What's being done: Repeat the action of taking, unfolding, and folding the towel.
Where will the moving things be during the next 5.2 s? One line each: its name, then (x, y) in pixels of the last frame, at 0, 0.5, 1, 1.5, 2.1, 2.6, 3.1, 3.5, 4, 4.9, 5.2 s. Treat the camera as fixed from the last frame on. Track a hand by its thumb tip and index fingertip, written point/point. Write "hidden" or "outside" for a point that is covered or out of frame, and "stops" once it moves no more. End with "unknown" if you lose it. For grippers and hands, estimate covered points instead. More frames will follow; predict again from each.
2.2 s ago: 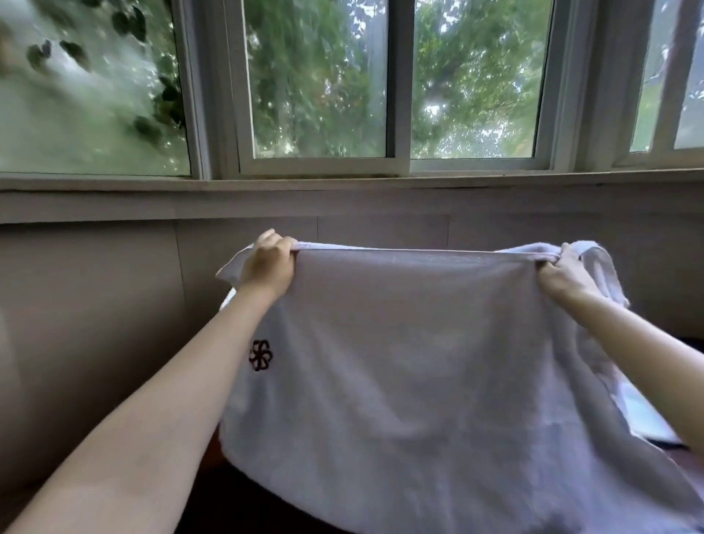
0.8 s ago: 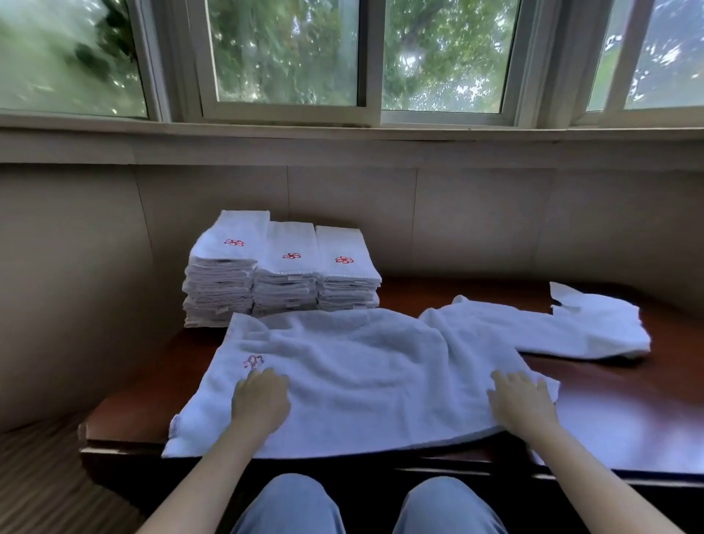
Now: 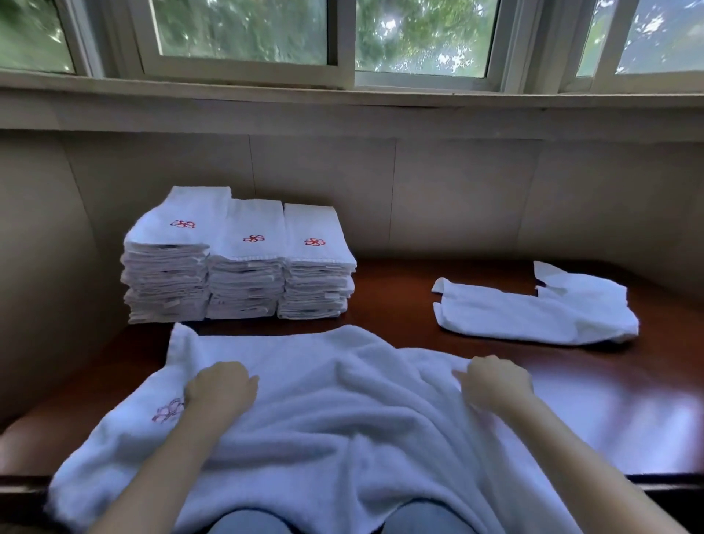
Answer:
white towel with red flower logo: (336, 435) (327, 405) (321, 389) (330, 391) (330, 407) (349, 395) (341, 398) (345, 409) (343, 398) (333, 399) (340, 388)
left hand: (254, 365)/(238, 375) (239, 347)/(231, 339) (199, 334)/(200, 328) (154, 347)/(168, 336) (210, 368)/(214, 353) (321, 362)/(337, 338) (328, 377)/(330, 372) (322, 370)/(328, 369) (261, 346)/(248, 330) (195, 502)/(216, 449) (97, 438)/(126, 430)
right hand: (453, 358)/(469, 375) (430, 341)/(432, 339) (439, 324)/(430, 312) (458, 347)/(452, 338) (431, 366)/(433, 362) (517, 368)/(520, 360) (544, 365)/(551, 354) (520, 368)/(518, 351) (419, 345)/(424, 333) (295, 482)/(277, 425) (315, 427)/(296, 419)

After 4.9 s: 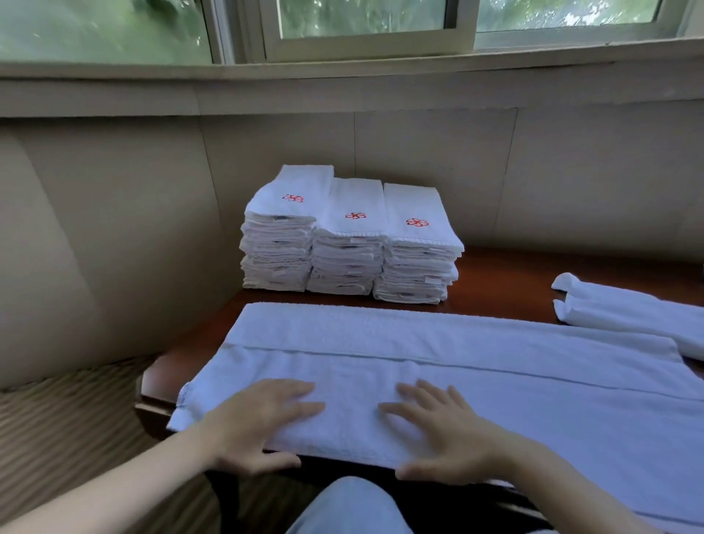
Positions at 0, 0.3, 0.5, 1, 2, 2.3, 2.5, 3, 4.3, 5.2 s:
white towel with red flower logo: (440, 391) (449, 380) (424, 365) (403, 337) (448, 366) (443, 365) (456, 369) (475, 371) (544, 391) (495, 367)
left hand: (297, 463)/(316, 416) (220, 383)/(241, 381) (202, 339)/(205, 347) (247, 300)/(244, 291) (402, 328)/(407, 312) (403, 326)/(399, 307) (368, 301)/(340, 283) (314, 319)/(285, 305) (468, 367)/(441, 348) (387, 313)/(351, 304)
right hand: (395, 470)/(376, 406) (417, 417)/(396, 404) (426, 367)/(428, 371) (413, 302)/(428, 306) outside outside (511, 335)/(510, 327) (411, 325)/(409, 323) (627, 378)/(636, 389) (604, 344)/(597, 351)

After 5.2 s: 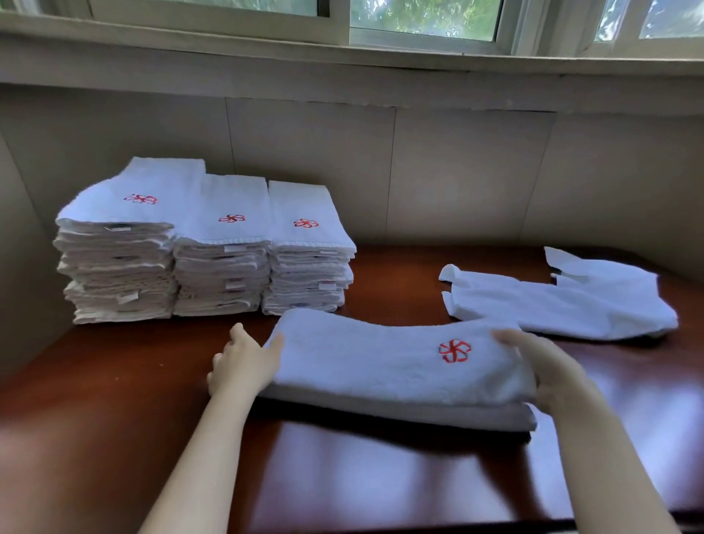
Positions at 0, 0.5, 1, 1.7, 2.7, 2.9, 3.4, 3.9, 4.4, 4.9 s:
white towel with red flower logo: (396, 369) (391, 368) (381, 367) (383, 368) (383, 411) (385, 411) (385, 421) (387, 421) (375, 398) (358, 395)
left hand: (276, 332)/(232, 326) (277, 344)/(275, 351) (275, 329)/(257, 316) (289, 341)/(262, 330) (337, 348)/(323, 309) (335, 359)/(324, 368) (337, 425)/(333, 373) (372, 390)/(335, 349) (346, 385)/(317, 326) (336, 385)/(336, 385)
right hand: (487, 333)/(482, 340) (496, 344)/(499, 361) (496, 343)/(502, 331) (450, 342)/(447, 341) (417, 389)/(449, 404) (417, 369)/(441, 376) (418, 395)/(431, 390) (359, 364)/(344, 346) (368, 310)/(387, 301) (407, 308)/(409, 315)

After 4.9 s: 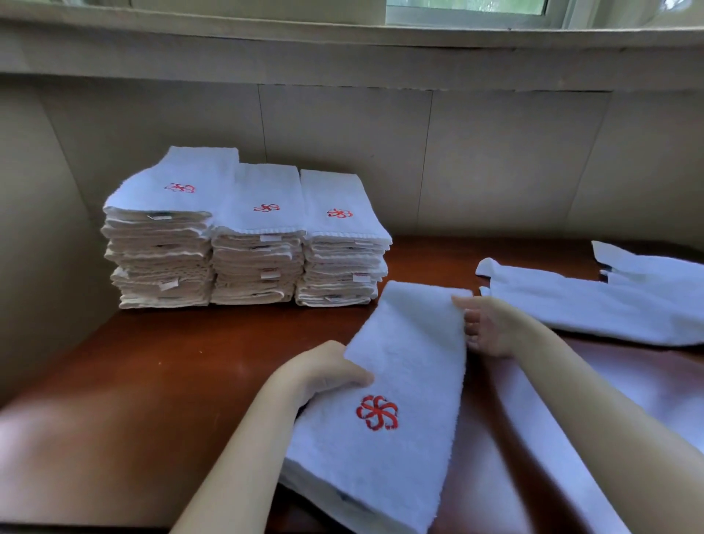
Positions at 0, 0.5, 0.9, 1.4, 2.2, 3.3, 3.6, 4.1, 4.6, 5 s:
white towel with red flower logo: (394, 391) (381, 350) (281, 167) (268, 193) (267, 190) (262, 186) stops
white towel with red flower logo: (611, 299) (611, 299) (611, 299) (611, 299) (611, 299) (611, 299) (645, 272) (631, 304) (569, 338) (425, 369)
left hand: (374, 381)/(372, 380) (345, 357)/(345, 327) (236, 147)/(218, 150) (232, 198)/(239, 190) (228, 191)/(232, 187) (290, 260)/(294, 215) (402, 298)/(403, 268) (468, 359)/(452, 311) (379, 367)/(385, 372) (216, 360)/(217, 351)
right hand: (446, 302)/(446, 310) (437, 278)/(451, 246) (315, 98)/(338, 92) (295, 191)/(298, 175) (283, 175)/(290, 170) (391, 253)/(376, 239) (537, 295)/(534, 287) (518, 353)/(496, 349) (444, 357)/(424, 349) (517, 354)/(510, 333)

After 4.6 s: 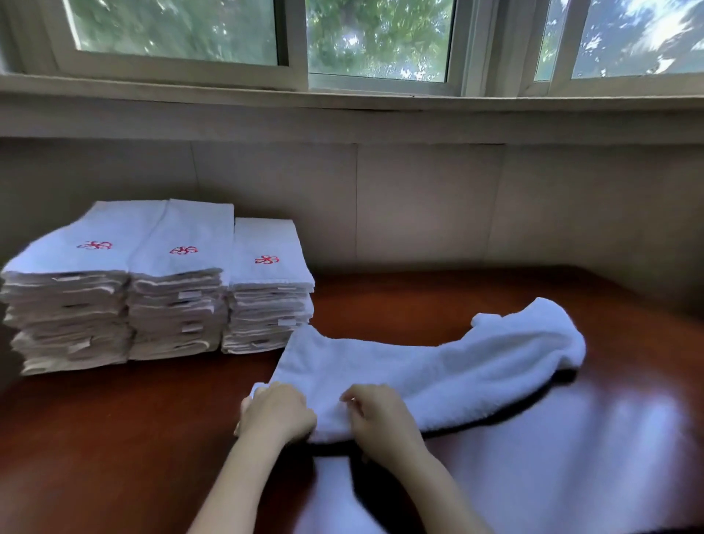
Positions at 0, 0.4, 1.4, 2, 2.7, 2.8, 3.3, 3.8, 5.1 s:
white towel with red flower logo: (424, 374) (308, 413) (276, 484) (254, 476) (233, 507) (255, 470) (210, 247) (231, 520) (316, 480)
left hand: (294, 412)/(302, 416) (123, 424)/(129, 413) (242, 432)/(281, 391) (221, 384)/(232, 366) (218, 457)/(206, 438) (191, 400)/(184, 385) outside/(6, 180) outside/(135, 520) (197, 410)/(195, 388)
right hand: (353, 396)/(338, 389) (421, 385)/(417, 366) (375, 444)/(351, 410) (426, 357)/(423, 356) (388, 440)/(390, 438) (407, 377)/(411, 371) (488, 194)/(475, 196) (508, 458)/(490, 466) (436, 392)/(461, 401)

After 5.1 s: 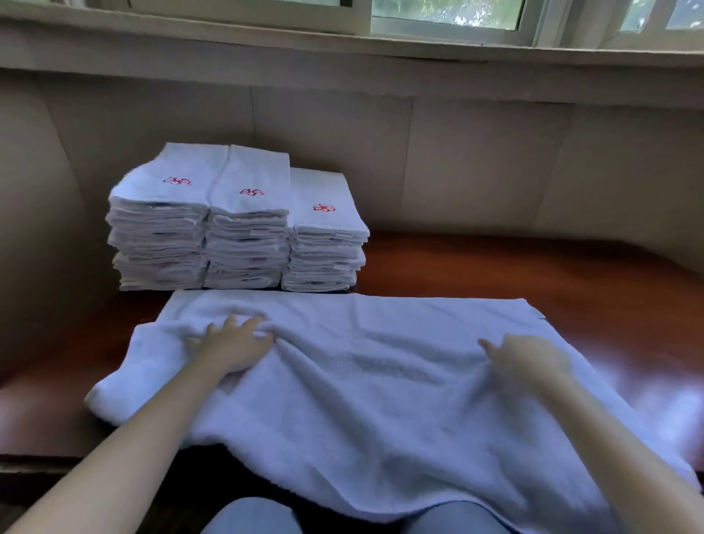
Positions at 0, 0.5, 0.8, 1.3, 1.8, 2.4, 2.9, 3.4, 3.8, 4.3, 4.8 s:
white towel with red flower logo: (380, 391) (371, 372) (375, 379) (366, 389) (342, 362) (347, 378) (345, 380) (355, 386) (328, 384) (360, 362) (371, 364)
left hand: (268, 331)/(262, 314) (240, 343)/(238, 338) (201, 388)/(152, 413) (220, 321)/(225, 321) (211, 300)/(213, 302) (181, 337)/(179, 324) (164, 348)/(158, 308) (230, 340)/(223, 329) (245, 334)/(229, 320) (501, 314)/(485, 314) (488, 345)/(510, 324)
right hand: (481, 338)/(503, 350) (445, 319)/(472, 318) (365, 342)/(369, 327) (413, 308)/(397, 303) (437, 290)/(428, 285) (479, 332)/(473, 321) (423, 329)/(416, 330) (458, 342)/(441, 328) (485, 346)/(485, 314) (531, 328)/(518, 322) (549, 313)/(553, 317)

